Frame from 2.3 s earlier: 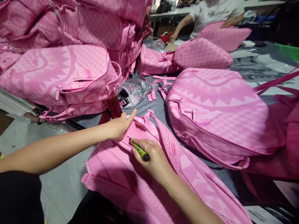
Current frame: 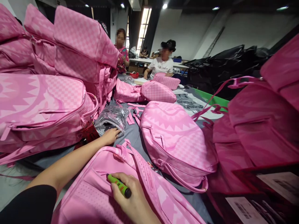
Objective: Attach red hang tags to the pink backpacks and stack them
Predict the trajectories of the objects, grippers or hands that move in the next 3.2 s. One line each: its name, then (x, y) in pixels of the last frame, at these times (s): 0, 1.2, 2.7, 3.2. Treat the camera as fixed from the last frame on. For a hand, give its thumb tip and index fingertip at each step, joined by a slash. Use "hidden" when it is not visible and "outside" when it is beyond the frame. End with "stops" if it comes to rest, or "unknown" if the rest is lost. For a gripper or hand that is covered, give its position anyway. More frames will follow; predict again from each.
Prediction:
pink patterned backpack: (124, 190) (130, 208) outside outside
green marker pen: (119, 185) (122, 183) (110, 181) (99, 175)
left hand: (117, 136)/(121, 131) (106, 127)/(103, 127) (92, 185)/(88, 163) (88, 181)/(87, 162)
right hand: (114, 185)/(108, 181) (119, 182)/(113, 177) (112, 182)/(111, 185) (99, 177)/(97, 175)

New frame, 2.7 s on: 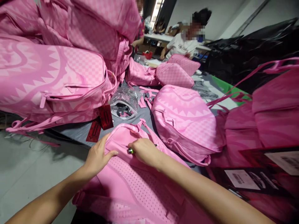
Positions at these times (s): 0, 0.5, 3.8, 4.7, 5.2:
pink patterned backpack: (138, 180) (132, 169) (73, 54) stops
pink patterned backpack: (186, 121) (186, 121) (167, 154) (130, 160) (127, 155)
green marker pen: (130, 151) (122, 145) hidden (171, 186) (166, 181)
left hand: (115, 152)/(111, 135) (113, 149)/(110, 135) (133, 145)/(132, 142) (106, 158)/(99, 142) (176, 165)/(167, 153)
right hand: (133, 151)/(132, 154) (123, 146)/(120, 145) unknown

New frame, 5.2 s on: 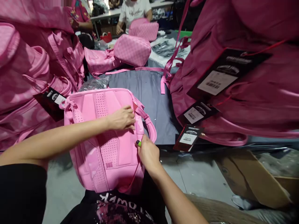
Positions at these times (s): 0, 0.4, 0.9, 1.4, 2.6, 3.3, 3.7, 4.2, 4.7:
pink patterned backpack: (107, 138) (109, 132) (105, 128) (104, 127) (102, 130) (107, 158) (113, 155) (112, 151) (109, 145)
green marker pen: (138, 144) (155, 136) (151, 127) (145, 125) (140, 145) (116, 141) (113, 152) (122, 131) (118, 126)
left hand: (135, 127)/(128, 122) (128, 123)/(124, 115) (128, 125)/(125, 124) (128, 123)/(125, 123) (123, 129)/(114, 124) (89, 128)/(89, 122) (108, 127)/(110, 103) (108, 124)/(111, 103) (109, 123)/(110, 104)
right hand: (140, 142)/(141, 139) (144, 132)/(144, 131) (137, 122)/(138, 125) (133, 121)/(134, 124) (123, 135)/(120, 121) (111, 136)/(103, 132) (109, 146)/(101, 141) (114, 130)/(114, 127) (112, 128)/(109, 126)

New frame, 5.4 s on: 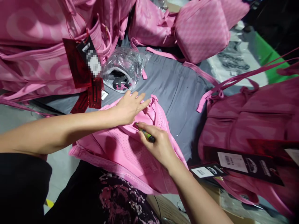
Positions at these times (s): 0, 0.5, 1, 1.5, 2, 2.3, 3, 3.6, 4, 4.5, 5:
pink patterned backpack: (131, 146) (132, 149) (138, 153) (137, 149) (137, 149) (138, 151) (123, 138) (128, 143) (134, 147) (132, 154) (133, 182)
green marker pen: (147, 134) (146, 137) (141, 132) (135, 127) (136, 126) (135, 123) hidden hidden hidden hidden hidden
clear plastic bag of small labels: (122, 70) (122, 70) (122, 70) (122, 70) (122, 70) (122, 70) (121, 70) (154, 89) (158, 93) stops
left hand: (136, 117)/(150, 99) (122, 121)/(146, 95) (123, 114)/(145, 96) (120, 111)/(144, 95) (122, 110)/(145, 95) (122, 111)/(142, 95) (117, 106)/(141, 95) (114, 105)/(141, 95) (115, 107)/(141, 95) (118, 109)/(141, 96) (160, 116)/(159, 100)
right hand: (141, 132)/(135, 127) (139, 133)/(135, 126) (135, 131)/(131, 123) (132, 127)/(128, 120) (133, 125)/(128, 120) (128, 121)/(123, 116) (132, 84)/(128, 84) (173, 104)/(171, 102) (174, 105)/(173, 103) (180, 116)/(176, 114) (198, 129)/(186, 116)

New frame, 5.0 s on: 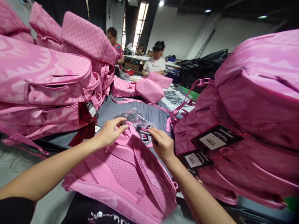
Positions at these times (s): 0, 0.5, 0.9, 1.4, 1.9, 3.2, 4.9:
green marker pen: hidden (139, 148) (123, 146) (118, 142) (109, 132) (108, 140) hidden
small black label: (144, 130) (126, 146) (114, 145) hidden hidden hidden hidden
left hand: (128, 128)/(128, 123) (121, 144)/(123, 138) (106, 147)/(109, 143) (102, 146)/(98, 133) (102, 146)/(97, 133) (101, 150)/(96, 133) unknown
right hand: (153, 137)/(146, 131) (134, 143)/(130, 144) (125, 146)/(120, 145) (116, 141)/(114, 143) (107, 136)/(106, 138) (105, 141)/(104, 138) unknown

